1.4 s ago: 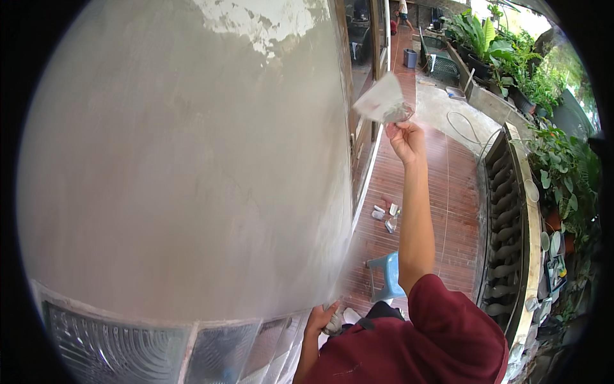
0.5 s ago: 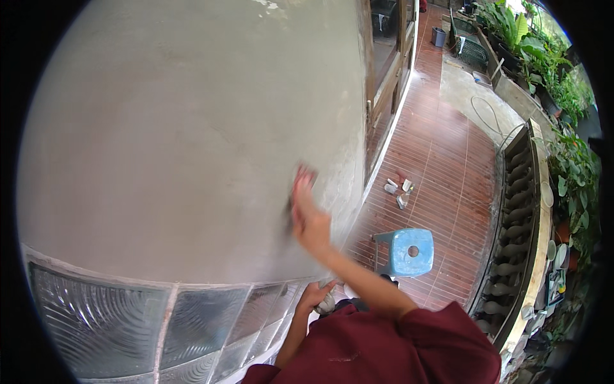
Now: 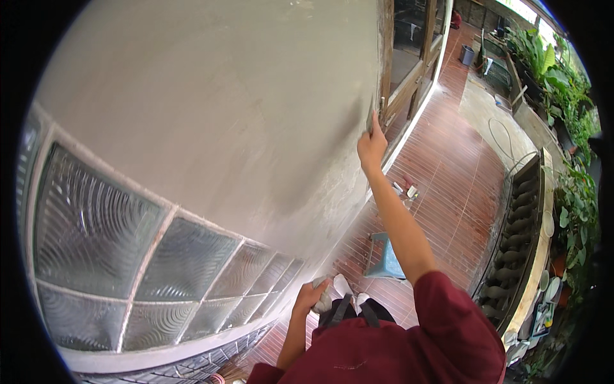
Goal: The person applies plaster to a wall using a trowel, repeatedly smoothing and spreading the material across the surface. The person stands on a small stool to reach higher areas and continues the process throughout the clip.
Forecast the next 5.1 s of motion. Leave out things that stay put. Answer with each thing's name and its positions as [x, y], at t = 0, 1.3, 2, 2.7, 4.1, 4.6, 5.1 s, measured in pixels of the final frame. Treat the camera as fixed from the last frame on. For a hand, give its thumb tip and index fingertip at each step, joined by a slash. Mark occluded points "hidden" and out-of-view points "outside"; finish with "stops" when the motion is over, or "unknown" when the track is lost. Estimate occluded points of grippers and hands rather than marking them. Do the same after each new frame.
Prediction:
red plastic plaster scraper: [372, 115] [327, 172] [316, 256] [324, 315] [377, 109] [382, 85] [362, 88]
small bag of gray plaster: [321, 299] [291, 340] [267, 339] [271, 318] [312, 268] [310, 275] [305, 276]
left hand: [329, 280]/[327, 287] [288, 325]/[292, 324] [268, 324]/[275, 328] [295, 317]/[283, 301] [315, 246]/[318, 254] [311, 252]/[314, 260] [304, 253]/[309, 262]
right hand: [368, 135]/[374, 112] [332, 193]/[334, 165] [321, 268]/[316, 253] [346, 322]/[337, 304] [373, 130]/[377, 113] [374, 104]/[387, 83] [360, 112]/[369, 85]

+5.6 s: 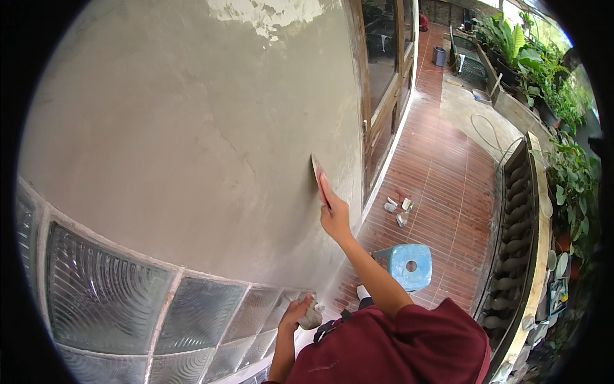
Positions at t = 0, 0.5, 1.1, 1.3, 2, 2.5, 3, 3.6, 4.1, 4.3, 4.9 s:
red plastic plaster scraper: [319, 180] [354, 99] [309, 178] [301, 219] [352, 142] [356, 18] [371, 149] [352, 134] [336, 19] outside outside
small bag of gray plaster: [310, 315] [316, 310] [313, 317] [315, 319] [328, 298] [351, 276] [340, 298] [330, 300] [346, 285] [350, 285] [339, 293]
left hand: [308, 293]/[313, 302] [314, 289]/[320, 297] [312, 295]/[317, 305] [314, 297]/[319, 305] [325, 277]/[329, 285] [349, 254]/[353, 264] [339, 275]/[342, 279] [327, 280]/[331, 287] [345, 265]/[349, 270] [351, 263]/[354, 270] [341, 272]/[345, 278]
right hand: [332, 200]/[331, 172] [359, 124]/[361, 98] [314, 203]/[311, 175] [318, 241]/[312, 216] [354, 133]/[353, 130] [381, 9]/[375, 8] [377, 143]/[374, 142] [356, 117]/[351, 121] [331, 0]/[326, 7] outside outside

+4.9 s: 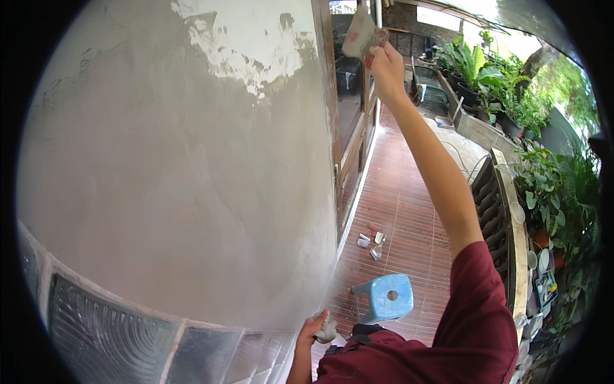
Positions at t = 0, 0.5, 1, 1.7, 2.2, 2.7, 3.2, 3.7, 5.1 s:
red plastic plaster scraper: [363, 38] [346, 97] [318, 224] [294, 130] [330, 158] [358, 181] [322, 185] [299, 51] [299, 186]
small bag of gray plaster: [326, 329] [338, 331] [371, 344] [342, 330] [345, 320] [336, 333] [323, 349] [328, 333] [327, 342]
left hand: [325, 310]/[329, 315] [328, 313]/[332, 319] [352, 334]/[359, 337] [325, 314]/[333, 318] [333, 303]/[338, 308] [324, 317]/[330, 321] [310, 332]/[318, 335] [313, 314]/[321, 318] [314, 327]/[321, 330]
right hand: [371, 45]/[365, 36] [354, 121]/[353, 103] [320, 211]/[316, 212] [293, 105]/[287, 105] outside [358, 172]/[358, 177] [326, 170]/[325, 171] [296, 25]/[294, 30] [305, 165]/[303, 168]

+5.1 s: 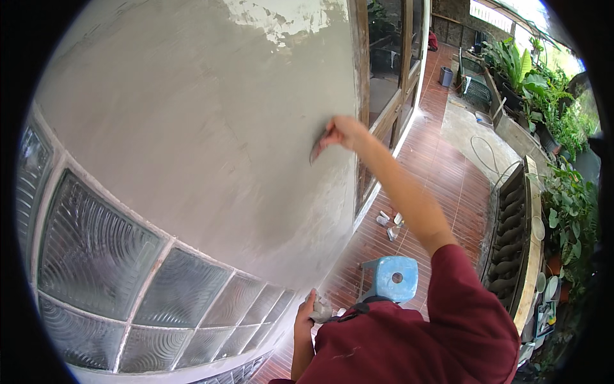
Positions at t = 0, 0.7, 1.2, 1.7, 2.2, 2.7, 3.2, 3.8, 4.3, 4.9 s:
red plastic plaster scraper: [320, 143] [347, 51] outside [294, 38] outside [264, 3] [360, 93] [364, 173] [364, 223] [369, 227]
small bag of gray plaster: [321, 309] [326, 301] [323, 320] [325, 320] [351, 305] [333, 315] [351, 305] [356, 262] [357, 253] [355, 252]
left hand: [312, 290]/[319, 296] [315, 282]/[323, 288] [309, 303]/[317, 307] [310, 304]/[317, 307] [334, 292]/[342, 295] [314, 310]/[320, 311] [328, 294]/[339, 293] [336, 231]/[350, 239] [355, 226]/[344, 238] [354, 225]/[342, 240]
right hand: [329, 124]/[327, 126] outside outside [291, 69]/[290, 39] outside [271, 37]/[257, 12] [376, 112]/[365, 92] [387, 172]/[375, 165] [380, 216]/[368, 214] [384, 220]/[372, 216]

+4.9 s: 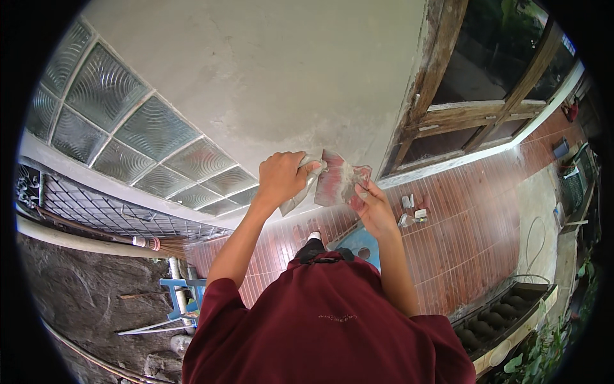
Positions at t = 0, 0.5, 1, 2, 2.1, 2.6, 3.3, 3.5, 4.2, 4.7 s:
red plastic plaster scraper: [340, 180] [345, 182] [345, 189] [378, 182] [381, 183] [377, 161] hidden hidden hidden outside
small bag of gray plaster: [300, 188] [303, 199] [308, 191] [297, 205] [294, 205] [286, 233] hidden hidden hidden [275, 222]
left hand: [317, 163]/[300, 169] [322, 180]/[314, 176] [326, 169]/[319, 165] [311, 183]/[311, 189] [301, 179]/[306, 187] [264, 223]/[275, 220] [264, 218]/[273, 215] [264, 216]/[273, 213] [261, 215]/[268, 212] [258, 220]/[265, 218]
right hand: [358, 186]/[353, 174] [363, 189]/[357, 176] [362, 193]/[357, 183] [386, 193]/[383, 184] [388, 193]/[385, 184] [388, 163]/[382, 155] unknown

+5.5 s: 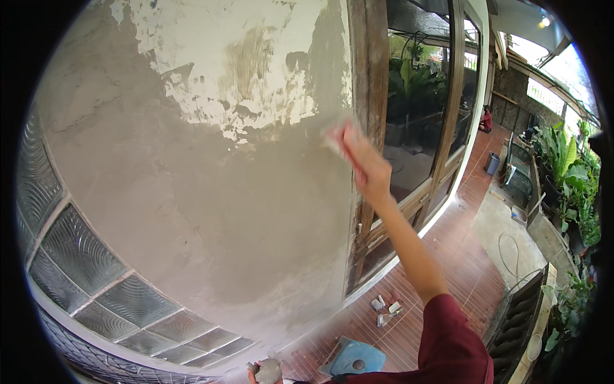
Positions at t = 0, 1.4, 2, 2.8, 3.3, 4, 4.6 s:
red plastic plaster scraper: [343, 142] [336, 270] [337, 153] [373, 258] [327, 323] [375, 269] [350, 181]
small bag of gray plaster: [268, 371] [269, 368] [265, 357] [269, 349] [285, 327] [269, 339] [261, 352]
left hand: [249, 370]/[255, 366] [252, 360]/[258, 359] [253, 344]/[260, 345] [272, 333]/[277, 336] [306, 321]/[300, 324] [286, 331]/[279, 335] [274, 341]/[270, 347]
right hand: [351, 148]/[346, 130] [341, 265]/[342, 258] [350, 135]/[346, 137] [386, 253]/[381, 259] [343, 334]/[342, 324] [379, 282]/[381, 271] [337, 205]/[352, 180]

